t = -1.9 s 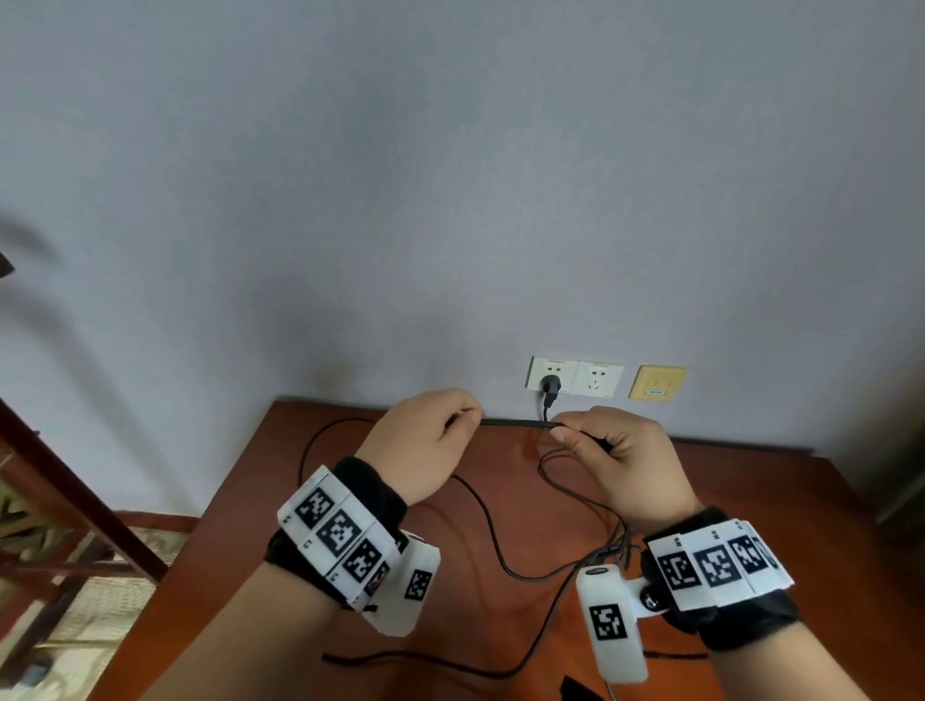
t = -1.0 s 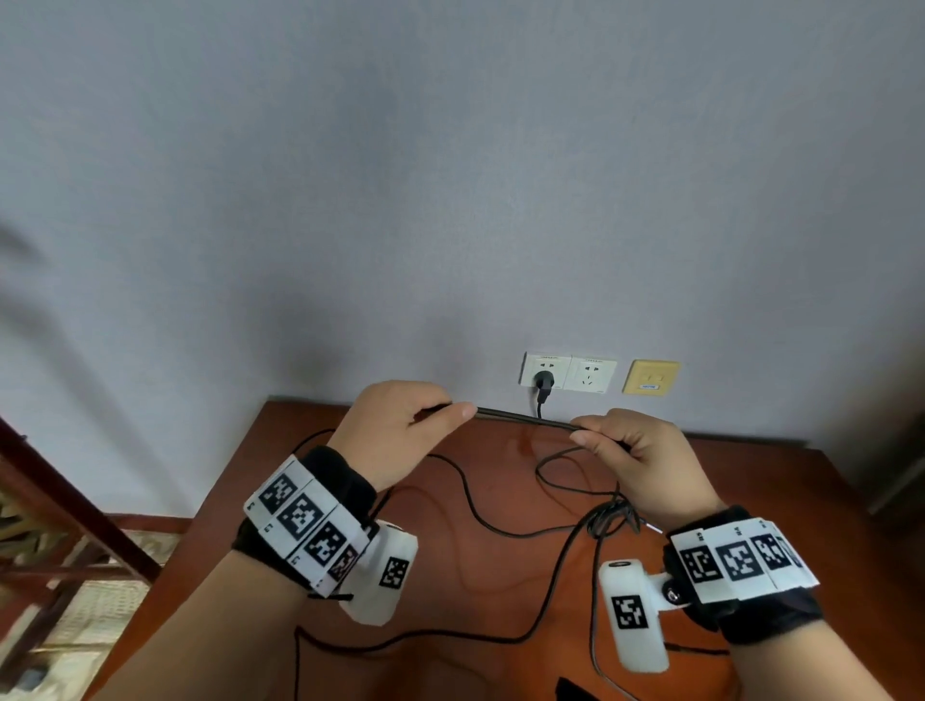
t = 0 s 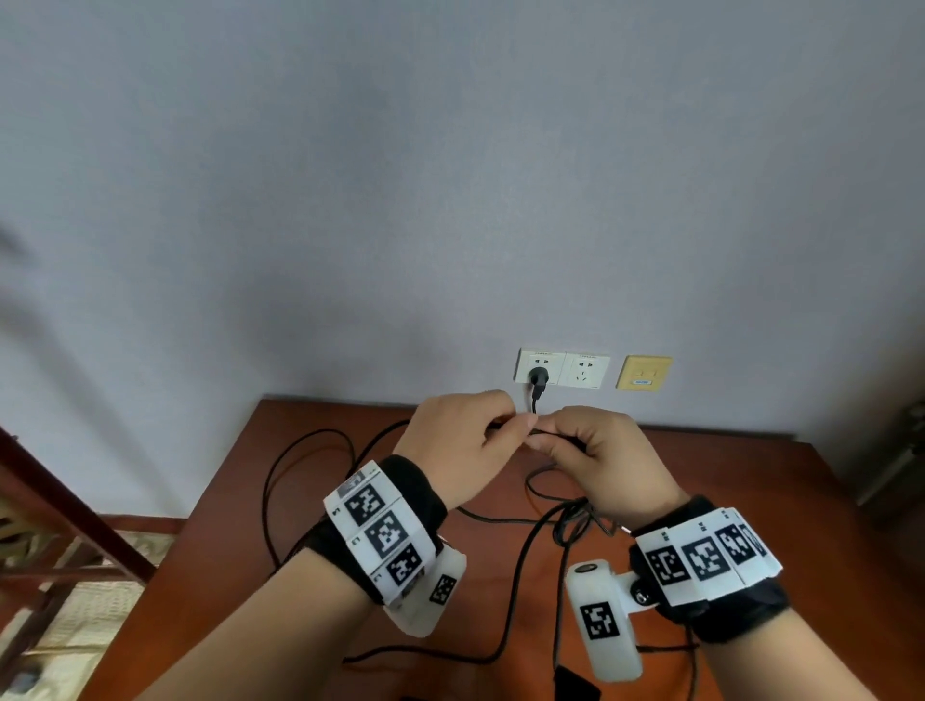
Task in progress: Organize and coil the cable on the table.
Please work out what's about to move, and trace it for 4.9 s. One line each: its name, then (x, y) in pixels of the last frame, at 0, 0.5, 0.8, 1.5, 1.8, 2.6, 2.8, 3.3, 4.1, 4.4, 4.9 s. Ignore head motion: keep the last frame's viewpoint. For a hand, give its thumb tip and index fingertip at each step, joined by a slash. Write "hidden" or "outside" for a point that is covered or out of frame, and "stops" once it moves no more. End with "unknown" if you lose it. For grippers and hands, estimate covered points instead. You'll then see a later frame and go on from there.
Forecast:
black cable with metal connectors: (538, 431) (510, 430) (511, 428) (531, 446) (540, 469) (533, 469) (530, 470) (548, 471) (540, 471) (554, 464) (527, 403)
left hand: (532, 414)/(507, 439) (470, 410)/(438, 441) (470, 430)/(498, 408) (515, 429)/(509, 431) (534, 426)/(528, 437) (523, 415)/(525, 423) (520, 402)/(524, 411) (493, 378)/(496, 387) (484, 370)/(488, 380) (488, 368)/(493, 381) (485, 383)/(496, 400)
right hand: (528, 434)/(518, 444) (547, 443)/(555, 459) (528, 438)/(528, 450) (527, 452)/(534, 468) (553, 440)/(537, 438) (552, 437)/(545, 429) (535, 430)/(529, 436) (569, 470)/(576, 460) (631, 430)/(616, 427) (598, 432)/(584, 423) (561, 409)/(567, 440)

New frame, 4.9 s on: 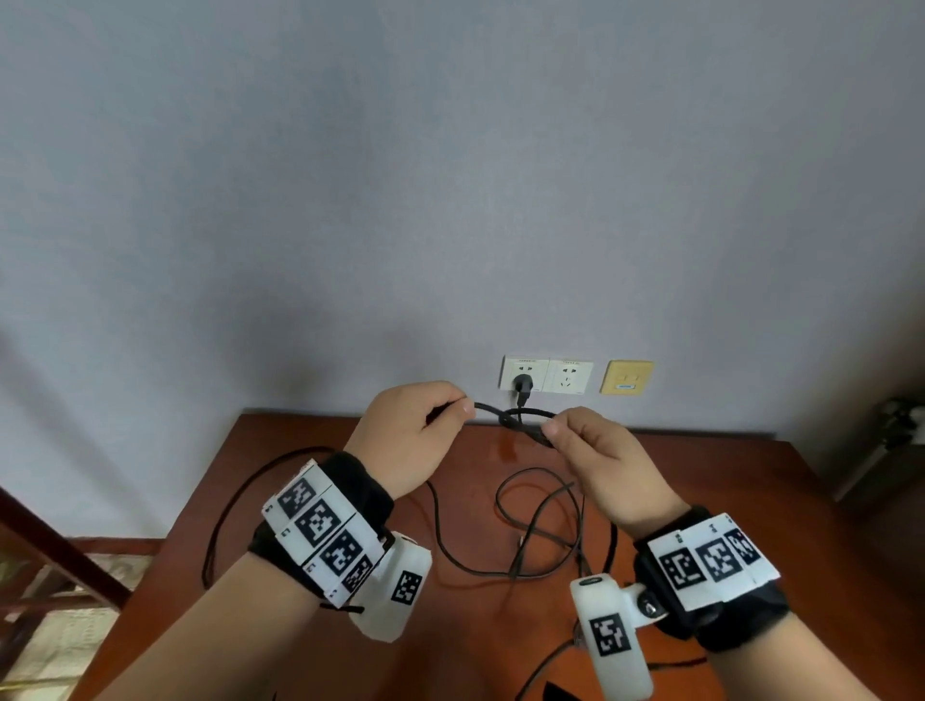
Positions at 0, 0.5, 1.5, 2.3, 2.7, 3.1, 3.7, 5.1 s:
black cable with metal connectors: (509, 416) (543, 457) (528, 442) (493, 384) (541, 448) (545, 410) (478, 362) (521, 431)
left hand: (466, 397)/(477, 414) (536, 455)/(514, 416) (513, 452)/(529, 389) (416, 401)/(405, 316) (531, 463)/(547, 374) (514, 380)/(501, 407) (403, 364)/(351, 275) (431, 380)/(433, 314)
right hand: (543, 421)/(550, 453) (522, 464)/(503, 423) (532, 457)/(510, 423) (561, 448)/(540, 442) (533, 456)/(517, 440) (543, 466)/(528, 464) (557, 460)/(544, 457) (534, 458)/(537, 460)

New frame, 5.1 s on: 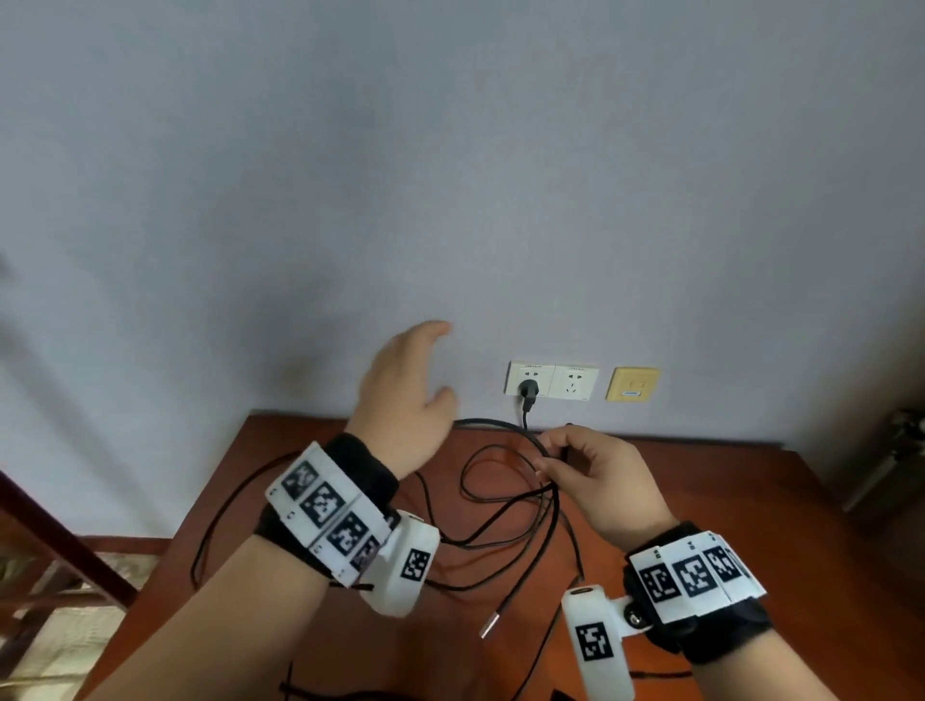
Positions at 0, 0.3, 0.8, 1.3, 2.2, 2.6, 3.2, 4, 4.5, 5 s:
black cable with metal connectors: (528, 435) (527, 456) (488, 375) (471, 373) (545, 440) (468, 490) (477, 450) (506, 400) (489, 373) (491, 382)
left hand: (440, 383)/(443, 319) (534, 467)/(522, 431) (397, 331)/(397, 370) (356, 322)/(379, 355) (475, 489)/(503, 472) (412, 427)/(428, 423) (426, 473)/(443, 464) (524, 395)/(520, 408) (420, 358)/(425, 362) (473, 366)/(463, 398)
right hand: (540, 462)/(543, 464) (530, 465)/(522, 445) (552, 462)/(547, 426) (569, 439)/(563, 440) (599, 366)/(602, 377) (607, 380)/(611, 393) (582, 376)/(584, 389) (514, 399)/(521, 404) (572, 384)/(558, 391) (498, 380)/(507, 372)

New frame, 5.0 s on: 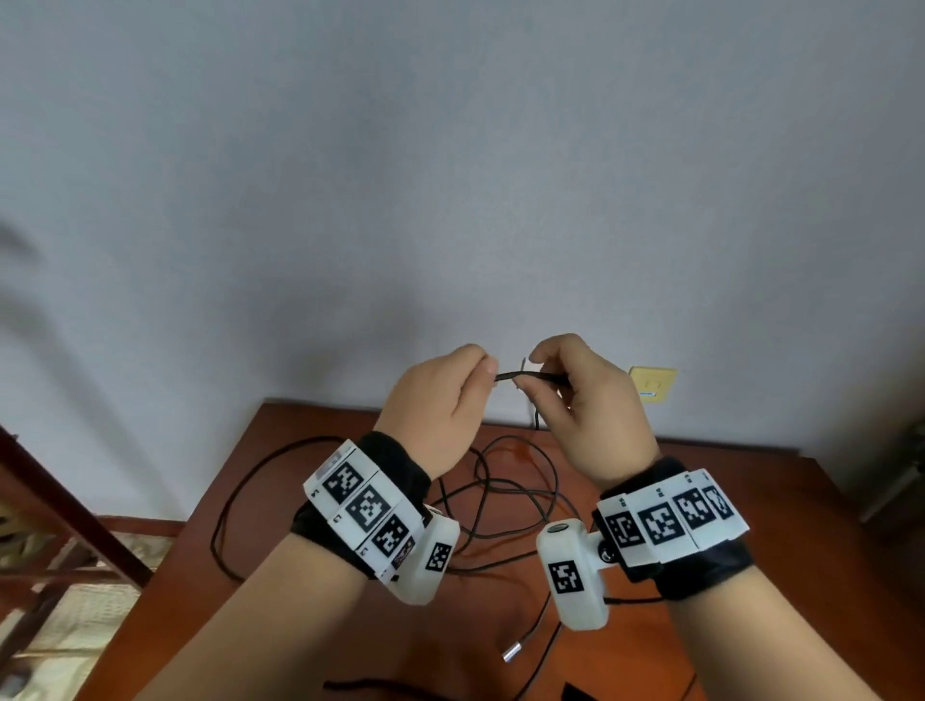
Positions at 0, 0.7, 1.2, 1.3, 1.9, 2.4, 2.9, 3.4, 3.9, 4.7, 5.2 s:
black cable with metal connectors: (512, 376) (496, 376) (510, 392) (514, 400) (502, 384) (556, 417) (556, 399) (559, 370) (557, 380) (548, 404) (525, 385)
left hand: (495, 359)/(483, 391) (419, 373)/(396, 410) (498, 390)/(496, 408) (499, 390)/(472, 423) (444, 379)/(444, 391) (544, 403)/(522, 416) (492, 387)/(460, 406) (507, 363)/(502, 321) (521, 370)/(466, 405) (539, 399)/(539, 402) (484, 379)/(446, 409)
right hand: (519, 374)/(528, 366) (589, 384)/(576, 387) (529, 398)/(519, 383) (534, 403)/(539, 408) (584, 402)/(571, 391) (560, 420)/(563, 426) (622, 416)/(622, 417) (611, 370)/(593, 356) (598, 384)/(586, 392) (545, 399)/(548, 411) (609, 390)/(592, 397)

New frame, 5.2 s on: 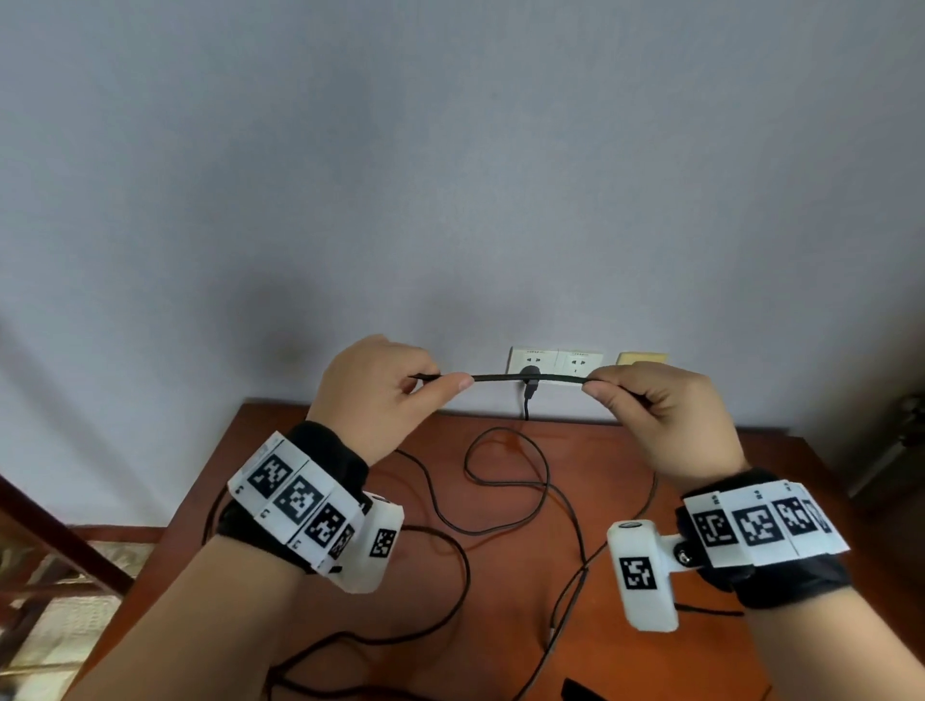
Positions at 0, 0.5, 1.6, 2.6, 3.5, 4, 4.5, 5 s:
black cable with metal connectors: (509, 377) (529, 390) (533, 369) (533, 372) (523, 363) (510, 345) (515, 307) (493, 365)
left hand: (464, 373)/(426, 406) (542, 386)/(539, 390) (533, 371)/(536, 371) (553, 389)/(543, 366) (489, 347)/(498, 332) (451, 336)/(419, 385) (443, 369)/(463, 342) (494, 394)/(522, 414)
right hand: (598, 379)/(581, 388) (537, 387)/(522, 393) (549, 369)/(531, 362) (551, 374)/(523, 370) (555, 374)/(539, 385) (586, 384)/(560, 391) (582, 400)/(577, 413) (558, 379)/(573, 396)

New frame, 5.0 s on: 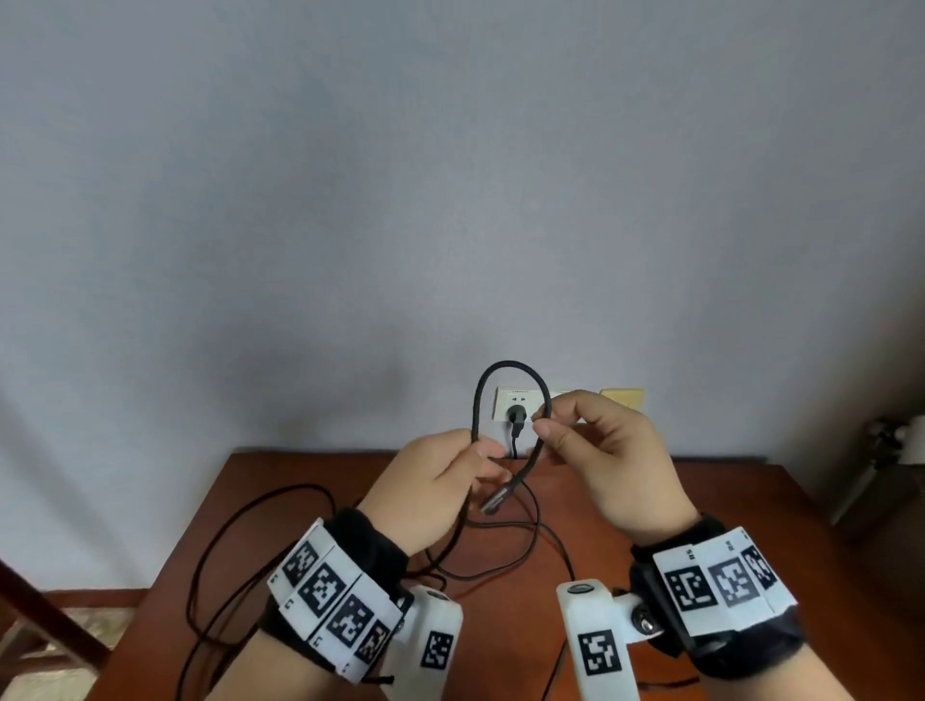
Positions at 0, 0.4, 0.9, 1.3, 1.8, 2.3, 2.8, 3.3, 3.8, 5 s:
black cable with metal connectors: (477, 412) (486, 417) (467, 409) (437, 406) (445, 437) (456, 464) (482, 438) (430, 382) (478, 407) (378, 340)
left hand: (479, 439)/(506, 457) (515, 457)/(529, 456) (516, 425)/(522, 426) (490, 384)/(517, 376) (399, 328)/(421, 331) (440, 365)/(461, 376) (543, 460)/(550, 454) (472, 377)/(478, 395) (514, 419)/(526, 420) (412, 352)/(402, 338)
right hand: (537, 423)/(550, 440) (519, 426)/(514, 425) (482, 459)/(460, 460) (476, 459)/(463, 494) (493, 481)/(496, 498) (512, 450)/(503, 461) (471, 414)/(524, 367) (524, 390)/(515, 397) (498, 382)/(512, 397) (475, 438)/(488, 462)

